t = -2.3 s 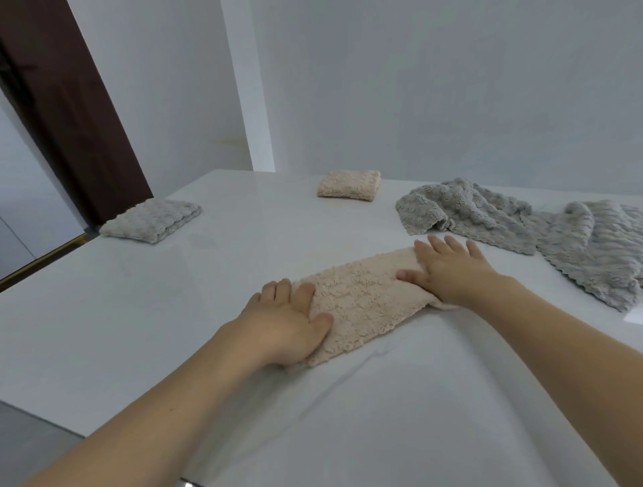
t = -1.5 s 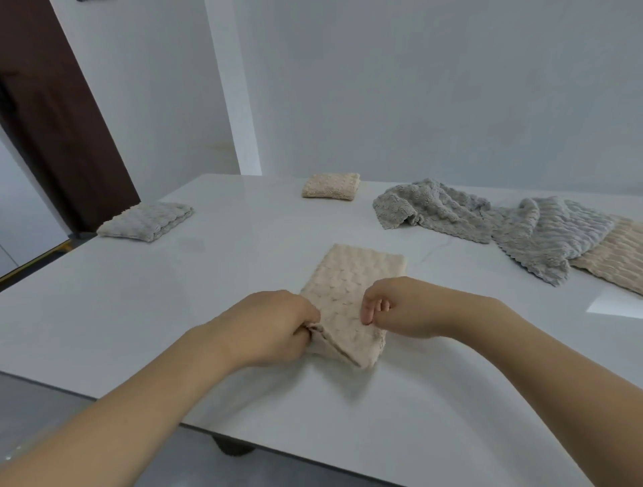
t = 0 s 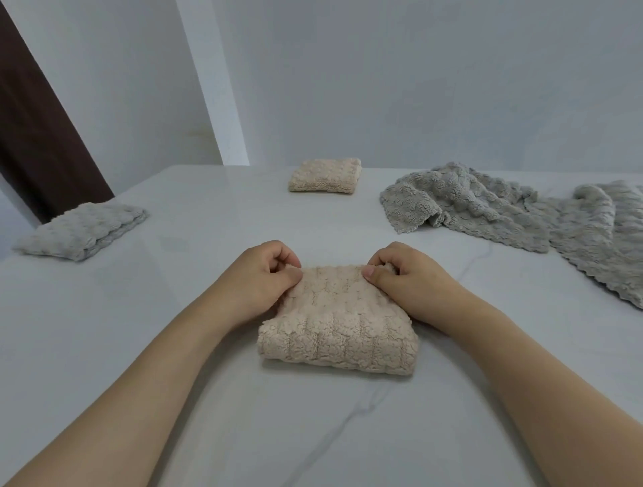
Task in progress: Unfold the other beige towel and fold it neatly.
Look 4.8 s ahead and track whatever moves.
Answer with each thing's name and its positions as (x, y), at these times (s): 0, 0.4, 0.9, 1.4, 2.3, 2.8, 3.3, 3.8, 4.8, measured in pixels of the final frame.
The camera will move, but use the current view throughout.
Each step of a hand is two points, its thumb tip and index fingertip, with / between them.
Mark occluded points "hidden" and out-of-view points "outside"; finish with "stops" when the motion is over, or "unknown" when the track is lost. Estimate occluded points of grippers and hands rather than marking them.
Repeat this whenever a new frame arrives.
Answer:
beige textured towel: (338, 321) (336, 319) (340, 327) (356, 304) (346, 294) (354, 277) (343, 272) (343, 272) (348, 288)
left hand: (298, 270)/(298, 273) (306, 260)/(300, 264) (321, 281)/(309, 279) (329, 292)/(340, 280) (316, 281)/(297, 290) (405, 337)/(363, 318) (362, 328)/(354, 303) (373, 323)/(357, 307) (368, 313)/(354, 315)
right hand: (360, 266)/(365, 277) (362, 271)/(358, 265) (337, 266)/(380, 285) (359, 246)/(397, 274) (370, 240)/(401, 271) (388, 248)/(397, 267) (368, 241)/(389, 259) stops

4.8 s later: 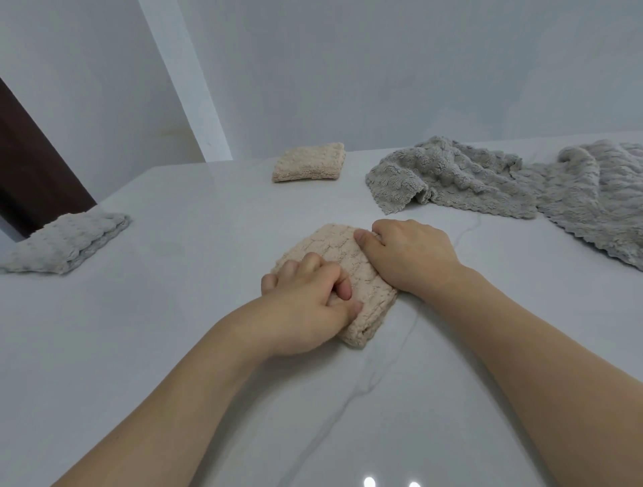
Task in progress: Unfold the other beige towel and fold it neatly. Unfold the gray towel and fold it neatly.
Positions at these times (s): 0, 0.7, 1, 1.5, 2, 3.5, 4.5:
beige textured towel: (340, 273) (345, 284) (350, 279) (344, 289) (267, 355) outside outside
gray textured towel: (447, 179) (447, 179) (447, 179) (447, 179) (447, 179) (447, 179) (433, 193)
left hand: (361, 296)/(346, 299) (343, 277)/(316, 245) (320, 286)/(300, 252) (296, 263)/(281, 264) (220, 336)/(210, 346) (375, 238)/(369, 220) (309, 139)/(326, 141)
right hand: (357, 224)/(378, 244) (350, 239)/(336, 227) (391, 230)/(383, 219) (368, 228)/(397, 258) (287, 265)/(337, 296) (482, 225)/(476, 201) (494, 137)/(495, 154)

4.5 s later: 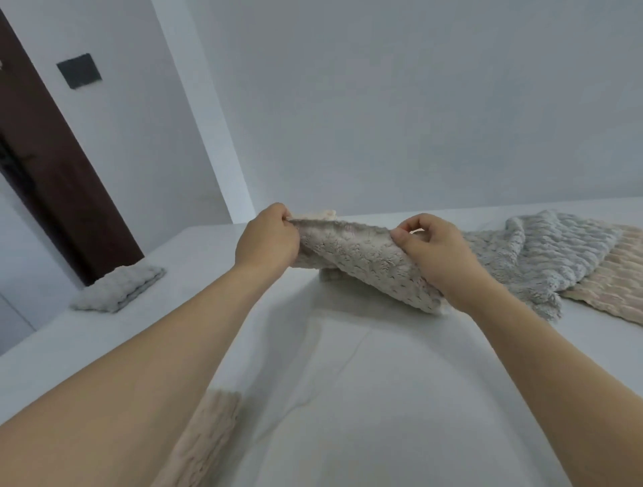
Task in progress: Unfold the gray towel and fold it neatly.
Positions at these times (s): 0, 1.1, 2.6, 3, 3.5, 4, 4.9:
gray textured towel: (364, 261) (416, 397) (413, 377) (419, 380) (420, 382) (420, 383) (417, 386)
left hand: (278, 226)/(291, 226) (324, 296)/(333, 299) (387, 351)/(370, 314) (372, 352)/(352, 318) (379, 413)/(365, 360) (369, 364)/(353, 322) (393, 309)/(384, 284)
right hand: (395, 226)/(398, 237) (474, 280)/(450, 274) (428, 337)/(424, 305) (463, 342)/(469, 298) (478, 389)/(469, 342) (463, 349)/(457, 307) (423, 307)/(414, 281)

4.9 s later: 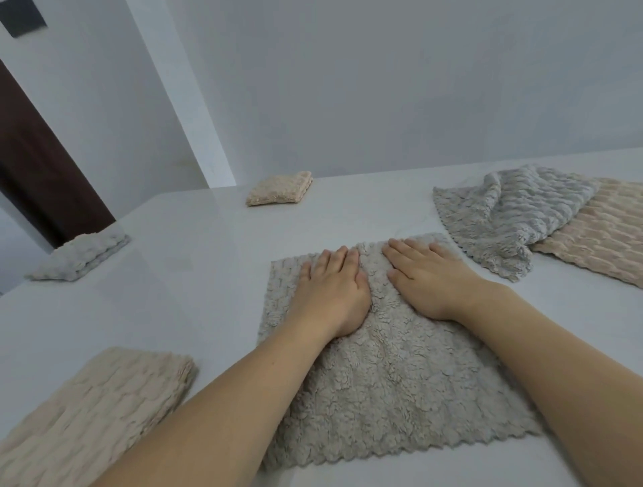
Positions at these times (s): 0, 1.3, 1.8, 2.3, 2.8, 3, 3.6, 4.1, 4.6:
gray textured towel: (382, 343) (382, 337) (377, 331) (381, 338) (374, 360) (367, 377) (351, 368) (362, 343) (385, 317)
left hand: (360, 268)/(353, 243) (316, 265)/(301, 242) (337, 313)/(323, 279) (347, 386)/(331, 329) (309, 445)/(329, 420) (288, 443)/(297, 466) (264, 320)/(253, 345) (288, 302)/(289, 301) (315, 276)/(310, 281)
right hand: (390, 265)/(384, 239) (413, 246)/(415, 219) (415, 305)/(409, 270) (437, 363)/(427, 310) (451, 470)/(426, 394) (501, 481)/(457, 422) (427, 289)/(444, 300) (431, 288)/(424, 281) (452, 238)/(449, 241)

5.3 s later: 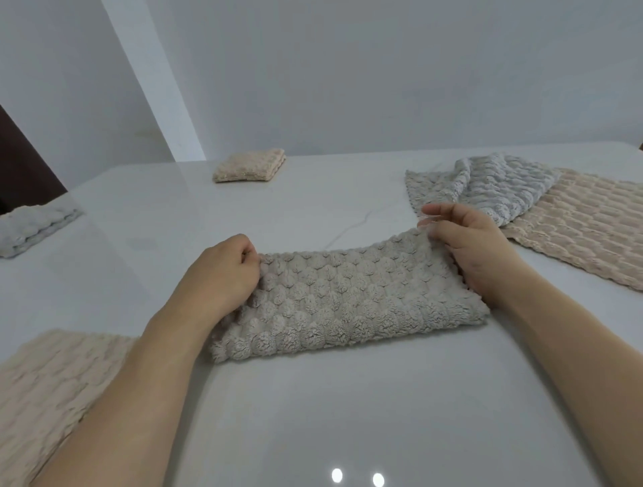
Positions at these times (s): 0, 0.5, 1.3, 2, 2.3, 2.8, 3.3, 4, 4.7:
gray textured towel: (352, 298) (346, 295) (347, 295) (342, 295) (339, 293) (342, 293) (317, 319) (353, 314) (364, 312)
left hand: (249, 253)/(255, 263) (253, 255)/(256, 262) (330, 278)/(329, 251) (328, 281)/(319, 250) (275, 288)/(264, 259) (287, 276)/(281, 248) (314, 456)/(275, 354) (345, 379)/(348, 368) (323, 354)/(336, 372)
right hand: (431, 231)/(421, 213) (426, 233)/(420, 235) (366, 260)/(364, 250) (346, 278)/(349, 248) (397, 278)/(400, 246) (391, 278)/(398, 246) (337, 255)/(346, 247) (352, 266)/(344, 254) (373, 250)/(357, 253)

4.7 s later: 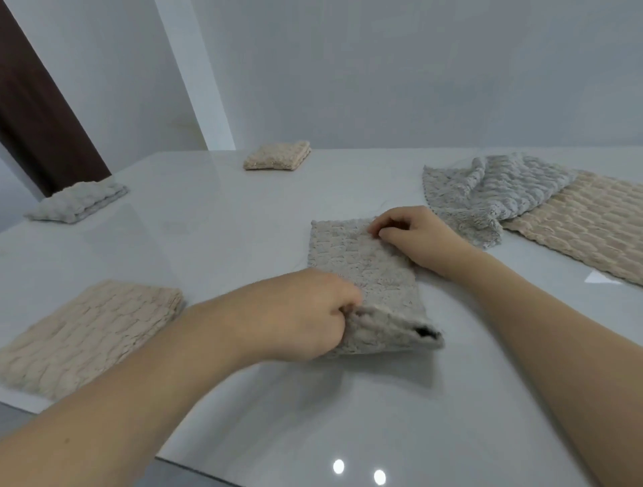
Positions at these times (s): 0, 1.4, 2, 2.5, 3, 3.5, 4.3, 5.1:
gray textured towel: (370, 283) (359, 263) (356, 258) (358, 277) (356, 254) (363, 244) (379, 242) (361, 232)
left hand: (331, 308)/(340, 323) (319, 234)/(326, 230) (328, 213)/(328, 211) (342, 222)/(340, 217) (329, 212)/(332, 221) (343, 235)/(352, 236) (356, 242)/(368, 244) (369, 269)/(371, 248)
right hand: (384, 233)/(369, 235) (382, 219)/(376, 212) (387, 213)/(380, 201) (365, 221)/(383, 238) (370, 219)/(390, 224) (373, 214)/(392, 217) (384, 210)/(400, 219) (383, 213)/(402, 221)

